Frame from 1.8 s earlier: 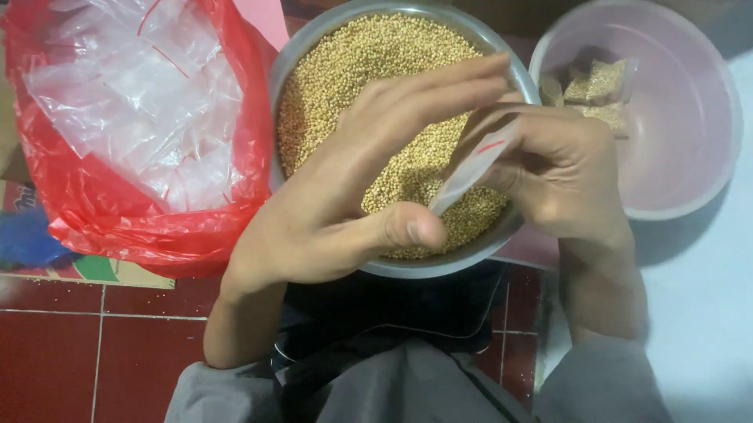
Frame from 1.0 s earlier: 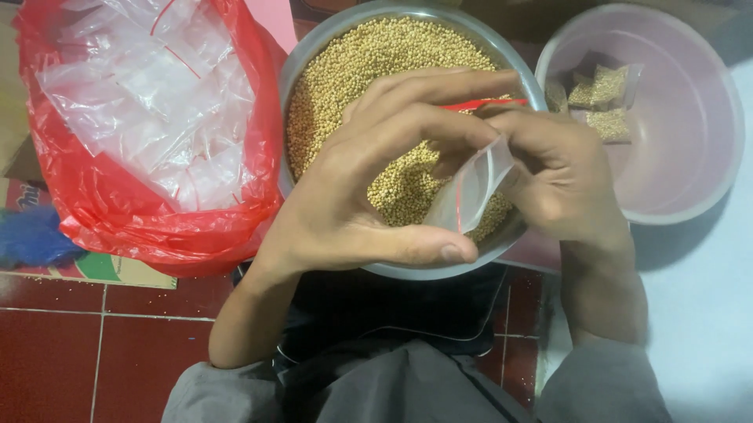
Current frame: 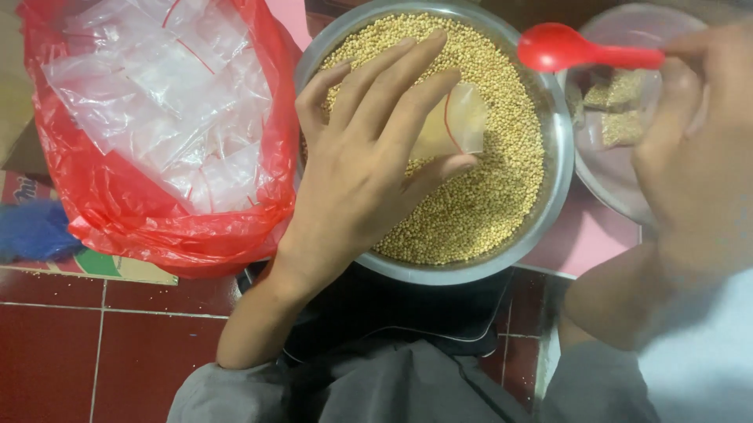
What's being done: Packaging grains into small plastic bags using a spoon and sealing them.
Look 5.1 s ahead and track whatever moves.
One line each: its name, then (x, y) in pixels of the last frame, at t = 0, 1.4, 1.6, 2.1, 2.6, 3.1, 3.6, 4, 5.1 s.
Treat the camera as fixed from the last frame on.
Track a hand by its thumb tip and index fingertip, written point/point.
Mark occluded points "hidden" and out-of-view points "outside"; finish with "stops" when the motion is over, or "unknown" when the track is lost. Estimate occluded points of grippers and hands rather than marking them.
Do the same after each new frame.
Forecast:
red plastic spoon: (598, 54) (481, 94) (527, 51) (466, 99) (526, 34) (510, 62) (465, 107) (522, 47) (469, 100)
small clear zip bag: (449, 123) (414, 110) (412, 106) (408, 104) (410, 107) (414, 107) stops
left hand: (478, 156)/(453, 71) (445, 131)/(392, 66) (444, 128)/(390, 67) (440, 126)/(384, 65) (441, 128)/(382, 62) (435, 133)/(387, 70) (433, 128)/(384, 65) stops
right hand: (669, 68)/(658, 58) (524, 95)/(514, 87) (564, 69)/(560, 57) (503, 99)/(492, 93) (572, 59)/(559, 38) (550, 72)/(541, 61) (498, 100)/(483, 96) (551, 54)/(554, 45) (506, 91)/(488, 86)

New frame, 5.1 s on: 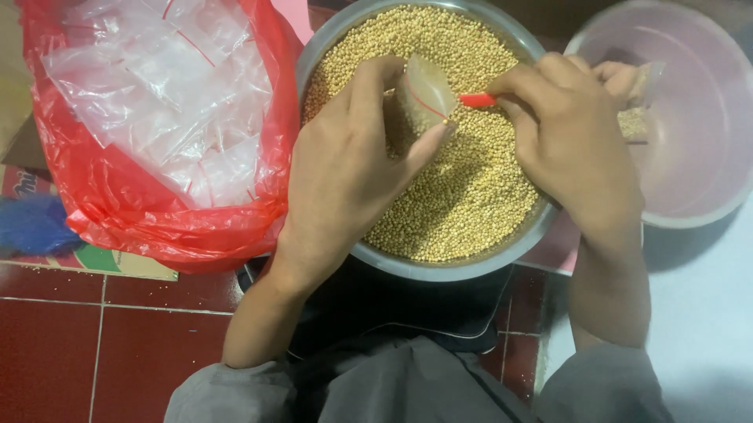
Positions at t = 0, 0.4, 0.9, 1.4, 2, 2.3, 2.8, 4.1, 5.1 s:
red plastic spoon: (474, 100) (526, 50) (472, 100) (521, 33) (525, 34) (476, 98) hidden (480, 99) (480, 99)
small clear zip bag: (420, 101) (418, 102) (418, 101) (419, 100) (420, 109) (434, 105) (446, 117) (471, 133) (476, 124)
left hand: (435, 124)/(391, 61) (439, 126)/(388, 64) (442, 125)/(394, 59) (441, 128)/(393, 59) (442, 134)/(398, 65) (447, 139)/(417, 63) (452, 155)/(434, 76) (457, 149)/(487, 63) (451, 121)/(450, 111)
right hand: (512, 92)/(493, 86) (555, 60)/(551, 47) (520, 102)/(493, 88) (583, 68)/(546, 46) (571, 57)/(559, 29) (515, 108)/(477, 97) (509, 106)/(487, 89) (491, 125)/(500, 114) (495, 142)/(501, 96)

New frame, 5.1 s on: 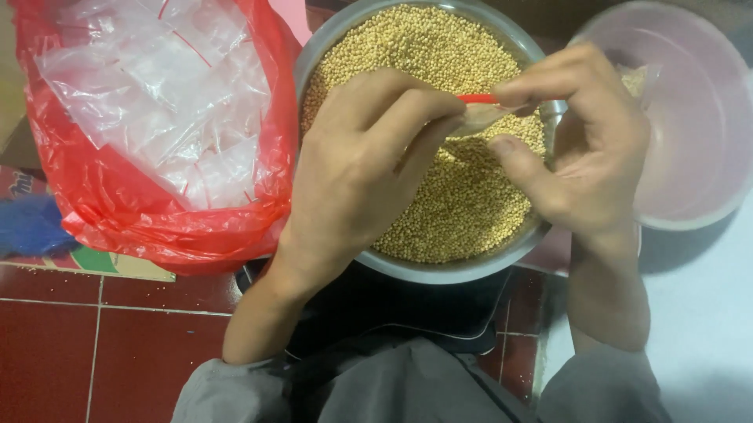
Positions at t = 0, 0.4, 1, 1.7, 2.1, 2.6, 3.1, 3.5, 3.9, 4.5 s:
small clear zip bag: (480, 120) (481, 145) (498, 140) (516, 189) (517, 183) (642, 92) (636, 96) stops
small clear zip bag: hidden hidden hidden hidden hidden hidden hidden hidden (270, 94) (464, 120)
left hand: (454, 118)/(453, 107) (484, 139)/(473, 124) (477, 137)/(495, 111) (461, 179)/(490, 143) (471, 173)/(497, 135) (459, 171)/(458, 155) (207, 104)/(181, 31) (202, 88)/(202, 42) (230, 86)/(236, 60) (466, 149)/(473, 60)
right hand: (499, 140)/(505, 93) (480, 137)/(490, 133) (477, 159)/(487, 134) (519, 201)/(527, 190) (522, 200)/(543, 156) (676, 72)/(683, 54) outside/(730, 44) (706, 29)/(710, 64) (564, 95)/(562, 58) (481, 130)/(489, 144)

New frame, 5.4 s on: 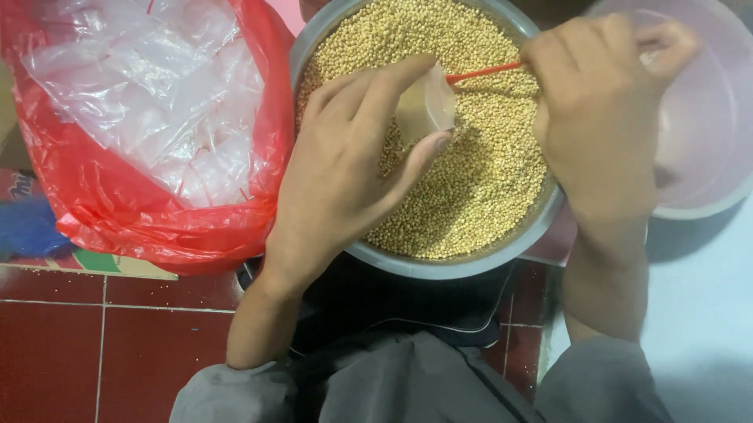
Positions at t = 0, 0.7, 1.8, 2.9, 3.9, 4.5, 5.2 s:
red plastic spoon: (480, 73) (485, 84) (519, 21) (500, 57) (496, 36) (512, 29) (472, 86)
small clear zip bag: (425, 106) (416, 101) (408, 101) (411, 102) (409, 102) (413, 111) (429, 122)
left hand: (444, 140)/(424, 62) (440, 131)/(409, 61) (428, 122)/(397, 74) (427, 126)/(399, 80) (428, 126)/(398, 80) (428, 124)/(387, 93) (438, 141)/(426, 83)
right hand: (540, 61)/(528, 42) (522, 80)/(511, 73) (568, 26)/(571, 20) (544, 57)/(536, 49) (542, 40)/(537, 29) (560, 56)/(547, 29) (445, 141)/(445, 125)

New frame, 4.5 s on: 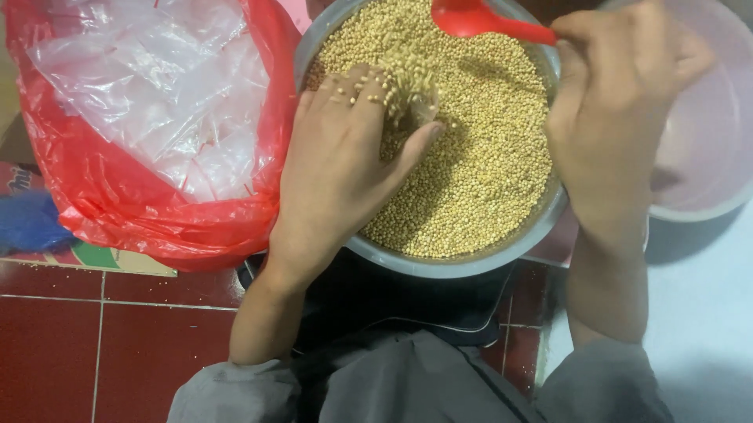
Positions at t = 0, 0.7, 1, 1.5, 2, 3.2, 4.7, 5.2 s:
red plastic spoon: (515, 27) (475, 84) stops
small clear zip bag: (415, 108) (432, 119) (461, 115) (482, 123) (485, 123) (479, 144) (527, 88) (626, 72)
left hand: (431, 121)/(390, 89) (440, 139)/(429, 80) (443, 128)/(447, 94) (448, 116)/(446, 120) (447, 113)/(446, 115) (449, 120)/(454, 120) (448, 126)/(446, 120) (343, 139)/(343, 114)
right hand: (562, 55)/(550, 27) (447, 138)/(448, 122) (496, 109)/(473, 99) (497, 92)/(517, 86) (494, 83)/(523, 74) (476, 137)/(476, 127) (564, 71)/(576, 76) unknown

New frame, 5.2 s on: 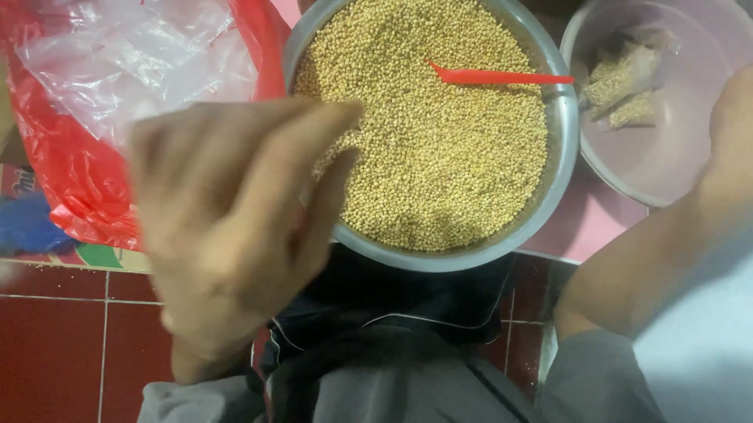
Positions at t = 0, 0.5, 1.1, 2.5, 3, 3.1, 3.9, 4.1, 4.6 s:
red plastic spoon: (480, 76) (480, 76) (480, 76) (488, 81) (488, 58) (504, 43) (558, 20) (555, 1) (527, 50)
small clear zip bag: hidden hidden (435, 123) (449, 98) (437, 88) (434, 85) (428, 81) (425, 78) (423, 77)
left hand: (343, 126)/(342, 99) (194, 76)/(193, 21) (387, 94)/(380, 67) (495, 161)/(469, 45) (483, 136)/(449, 30) (482, 134)/(449, 31) (463, 114)/(419, 49) (456, 108)/(412, 39) (458, 110)/(413, 33)

